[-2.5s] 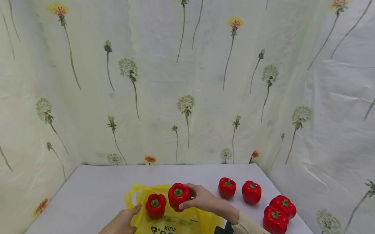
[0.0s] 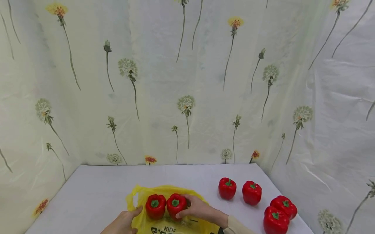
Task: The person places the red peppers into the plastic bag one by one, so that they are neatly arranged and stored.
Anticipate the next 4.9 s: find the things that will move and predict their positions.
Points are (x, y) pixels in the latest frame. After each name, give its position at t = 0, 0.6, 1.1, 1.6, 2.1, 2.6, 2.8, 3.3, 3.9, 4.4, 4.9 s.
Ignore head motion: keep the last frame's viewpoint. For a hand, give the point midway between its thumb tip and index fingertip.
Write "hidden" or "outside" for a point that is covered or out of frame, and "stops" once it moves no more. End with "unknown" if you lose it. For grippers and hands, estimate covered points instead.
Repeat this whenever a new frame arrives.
right hand: (183, 203) (184, 203) (184, 205) (186, 204) (189, 198) (193, 194) (193, 194) (192, 196) (196, 194) (202, 190) (210, 187)

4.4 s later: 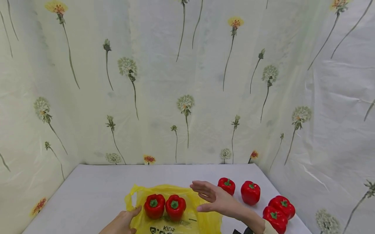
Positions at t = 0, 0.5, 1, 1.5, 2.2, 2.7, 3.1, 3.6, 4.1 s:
right hand: (202, 189) (209, 186) (217, 181) (226, 173) (233, 167) (238, 171) (237, 174) (234, 179) (232, 181)

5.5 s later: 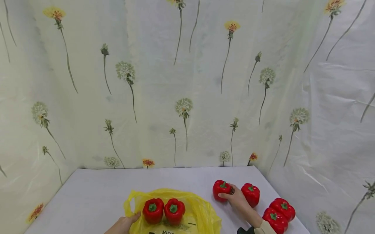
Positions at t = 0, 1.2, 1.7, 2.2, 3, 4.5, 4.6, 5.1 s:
red bell pepper: (221, 190) (219, 184) (214, 184) (211, 184) (203, 189) (197, 204) (196, 205) (195, 209)
right hand: (230, 187) (228, 180) (222, 180) (219, 180) (212, 184) (204, 198) (204, 199) (203, 202)

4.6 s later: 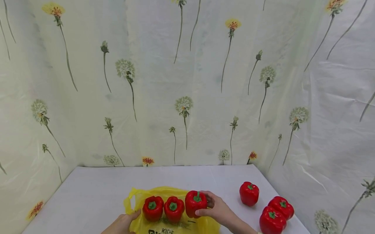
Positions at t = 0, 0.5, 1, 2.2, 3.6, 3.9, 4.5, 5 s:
red bell pepper: (196, 203) (195, 207) (195, 208) (195, 211) stops
right hand: (203, 197) (202, 200) (202, 202) (201, 206) (204, 197) (204, 198) (210, 200) (216, 203)

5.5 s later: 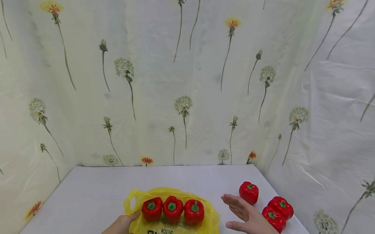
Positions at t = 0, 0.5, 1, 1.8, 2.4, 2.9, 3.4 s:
right hand: (230, 201) (251, 197) (266, 194) (274, 195) (278, 198) (278, 200) (278, 204)

